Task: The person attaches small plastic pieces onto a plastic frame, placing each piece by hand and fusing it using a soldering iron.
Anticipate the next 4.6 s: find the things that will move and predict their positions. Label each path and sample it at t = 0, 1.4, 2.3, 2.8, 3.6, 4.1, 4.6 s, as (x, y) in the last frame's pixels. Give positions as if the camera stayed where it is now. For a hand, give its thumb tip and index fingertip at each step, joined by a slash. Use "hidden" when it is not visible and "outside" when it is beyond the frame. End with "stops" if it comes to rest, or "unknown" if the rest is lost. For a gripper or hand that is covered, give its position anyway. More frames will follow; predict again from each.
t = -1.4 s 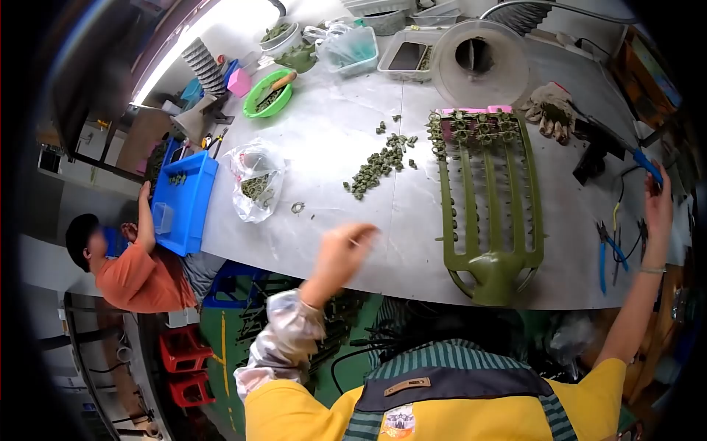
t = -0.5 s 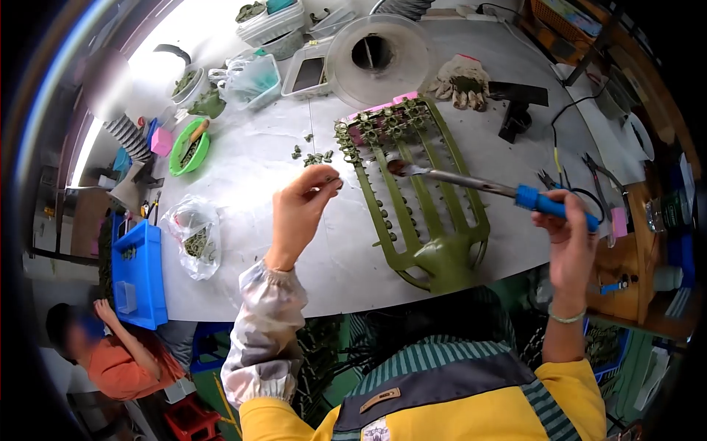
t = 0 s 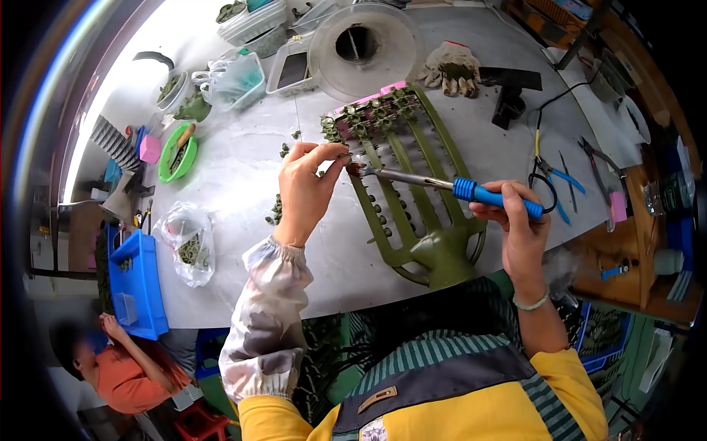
blue-handled soldering iron: (447, 184) (446, 210) (447, 210) (447, 215) (457, 213) (456, 200) (447, 190)
small green plastic ring: hidden hidden hidden (248, 181) (247, 176) (334, 180) (355, 172)
left hand: (345, 159)/(344, 150) (198, 230)/(193, 218) (222, 230)/(216, 219) (231, 209)/(226, 211) (244, 176)/(245, 168) (332, 181)/(335, 172) (352, 171)/(352, 162)
right hand: (511, 187)/(491, 189) (538, 206)/(516, 209) (541, 208)/(518, 209) (541, 210)/(518, 213) (550, 210)/(527, 212) (534, 202)/(512, 204) (514, 194)/(493, 196)

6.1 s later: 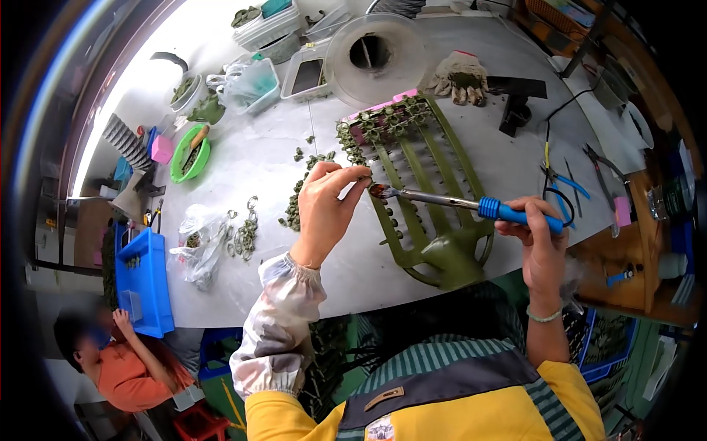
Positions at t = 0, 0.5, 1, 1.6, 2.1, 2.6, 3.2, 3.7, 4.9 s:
blue-handled soldering iron: (466, 204) (473, 212) (466, 220) (476, 214) (476, 209) (482, 227) (495, 185) (472, 160) (489, 189)
small green plastic ring: (253, 201) (253, 201) (252, 197) (372, 192) (375, 190) hidden hidden hidden hidden
small green plastic ring: hidden hidden hidden hidden hidden (235, 210) (337, 162) (385, 144) hidden
left hand: (366, 182)/(366, 172) (360, 178)/(361, 164) (252, 204)/(252, 190) (369, 194)/(369, 182) (370, 193)/(372, 182) (229, 217)/(234, 208) (334, 162)/(335, 152) (383, 142)/(383, 133) (252, 223)/(249, 219)
right hand: (535, 203)/(515, 208) (543, 206)/(524, 209) (541, 210)/(523, 212) (545, 210)/(524, 214) (544, 207)/(524, 209) (558, 215)/(540, 218) (566, 192)/(549, 190) (529, 163)/(511, 166) (567, 187)/(549, 191)

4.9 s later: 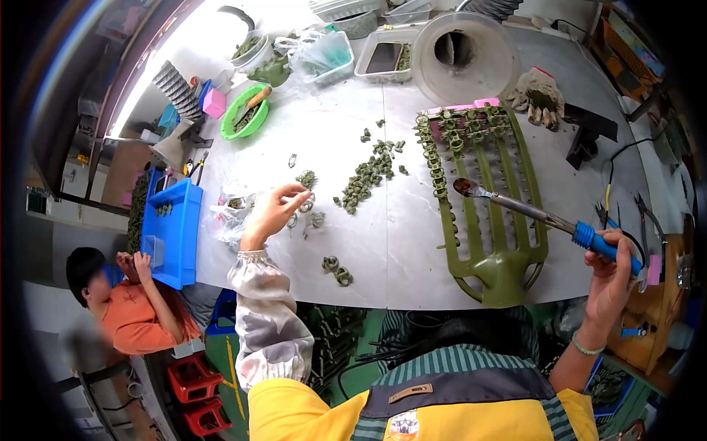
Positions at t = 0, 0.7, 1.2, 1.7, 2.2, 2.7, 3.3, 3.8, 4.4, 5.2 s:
blue-handled soldering iron: (557, 223) (560, 226) (563, 226) (558, 212) (549, 198) (554, 218) (559, 218) (555, 207) (556, 225) (563, 232)
small green plastic ring: hidden (317, 161) (320, 161) (453, 159) (471, 155) hidden hidden hidden hidden hidden
small green plastic ring: (293, 160) (293, 160) (293, 160) (293, 160) (293, 160) (330, 157) (403, 156) (470, 164) hidden hidden
left hand: (306, 197)/(303, 191) (285, 178)/(284, 176) (318, 158)/(311, 153) (453, 161)/(454, 148) (465, 155)/(471, 145) (316, 133)/(316, 125) (402, 159)/(402, 143) (468, 166)/(472, 156) (326, 149)/(317, 147) (380, 172)/(384, 159)
right hand: (624, 242)/(608, 240) (628, 246)/(613, 244) (630, 249)/(615, 243) (617, 232)/(600, 229) (599, 215)/(583, 215) (619, 231)/(604, 233) (621, 235)/(605, 234) (606, 222)/(589, 221) (621, 236)/(605, 237) (625, 247)/(609, 245)

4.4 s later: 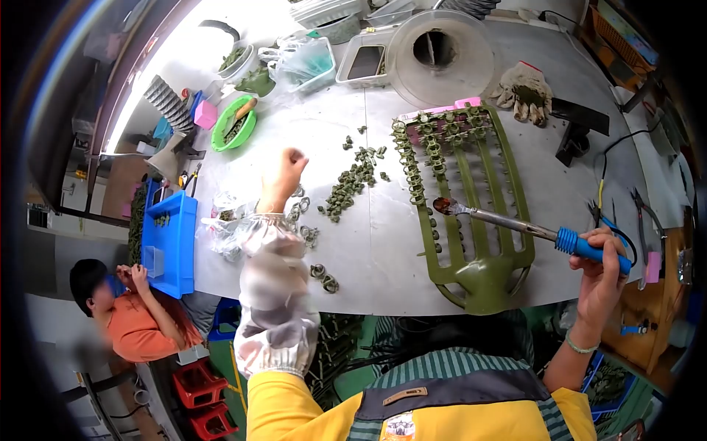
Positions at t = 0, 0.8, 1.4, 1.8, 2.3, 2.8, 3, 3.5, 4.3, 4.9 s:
blue-handled soldering iron: (538, 230) (544, 239) (543, 224) (547, 233) (540, 243) (549, 242) (544, 235) (549, 246) (567, 227) (556, 195)
small green plastic ring: hidden (359, 178) (452, 185) hidden hidden hidden hidden hidden hidden hidden
small green plastic ring: hidden hidden hidden hidden (293, 187) (436, 198) (450, 193) hidden hidden hidden
small green plastic ring: hidden hidden hidden hidden hidden hidden hidden hidden (398, 158) (467, 152)
left hand: (308, 159)/(300, 158) (353, 183)/(356, 170) (449, 182)/(452, 177) (444, 187)/(449, 174) (295, 196)/(288, 189) (436, 201)/(440, 189) (449, 196)/(451, 185) (378, 159)/(374, 147) (390, 162)/(394, 150) (467, 152)/(470, 142)
right hand: (609, 241)/(592, 242) (613, 253)/(595, 251) (599, 236)/(581, 234) (612, 246)/(595, 243) (612, 254)/(595, 252) (611, 255)/(594, 250) (603, 246)/(585, 243) (617, 255)/(600, 254) (629, 249)/(613, 244) (609, 210)/(593, 209)

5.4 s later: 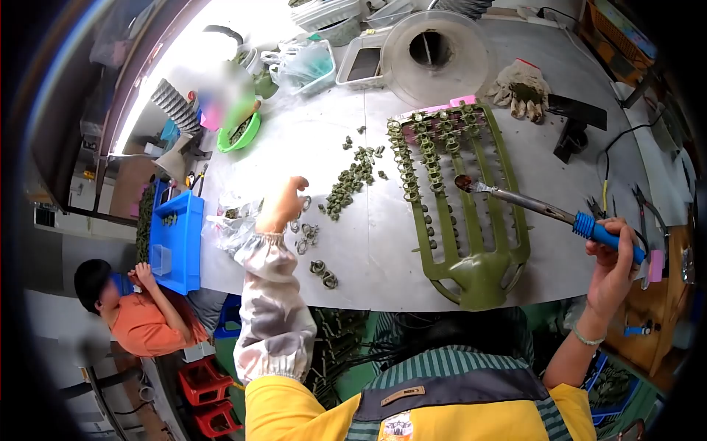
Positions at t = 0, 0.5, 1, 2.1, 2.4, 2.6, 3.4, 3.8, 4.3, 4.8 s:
blue-handled soldering iron: (558, 214) (560, 219) (556, 202) (560, 221) (563, 226) (563, 226) (560, 211) (558, 211) (558, 229) (563, 233)
small green plastic ring: (305, 202) (323, 175) (463, 161) hidden hidden hidden hidden hidden hidden hidden
small green plastic ring: hidden hidden hidden hidden hidden (309, 222) (468, 171) hidden hidden hidden
small green plastic ring: hidden hidden hidden hidden hidden hidden hidden hidden (300, 192) (345, 175)
left hand: (306, 194)/(305, 184) (320, 169)/(324, 164) (460, 161)/(465, 154) (296, 229)/(296, 210) (303, 224)/(298, 216) (309, 221)/(305, 214) (463, 172)/(467, 164) (463, 171)/(467, 164) (301, 196)/(299, 187) (341, 173)/(347, 163)
right hand: (627, 231)/(610, 229) (628, 239)/(611, 235) (612, 215)/(595, 215) (631, 237)/(614, 234) (635, 244)/(619, 240) (636, 246)/(620, 241) (618, 222)/(599, 220) (618, 225)/(601, 221) (627, 238)/(610, 240) (630, 248)/(614, 245)

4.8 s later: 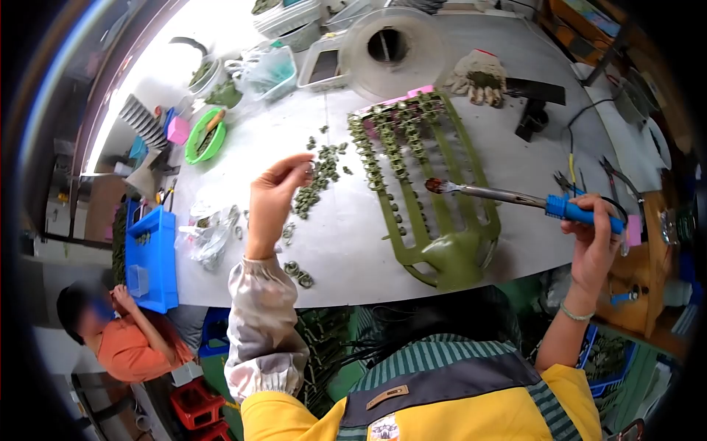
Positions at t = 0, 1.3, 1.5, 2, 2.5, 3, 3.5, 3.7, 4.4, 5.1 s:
blue-handled soldering iron: (530, 201) (531, 206) (530, 214) (529, 225) (525, 229) (518, 232) (497, 227) (484, 220) (493, 230) (490, 240)
small green plastic ring: hidden hidden hidden (292, 263) (306, 261) (303, 243) (371, 209) (386, 201) hidden hidden
small green plastic ring: hidden hidden hidden hidden hidden hidden hidden hidden (305, 268) (328, 237)
left hand: (305, 167)/(310, 157) (267, 190)/(266, 189) (280, 264)/(272, 253) (284, 255)/(280, 250) (310, 264)/(302, 255) (300, 248)/(303, 241) (365, 217)/(368, 204) (379, 206)/(382, 195) (332, 195)/(331, 184) (326, 236)/(327, 227)
right hand: (600, 205)/(584, 205) (602, 203)/(586, 208) (604, 210)/(588, 216) (607, 226)/(591, 228) (604, 228)/(585, 231) (598, 229)/(579, 232) (570, 225)/(553, 224) (555, 218)/(536, 220) (567, 225)/(549, 228) (567, 238)/(549, 238)

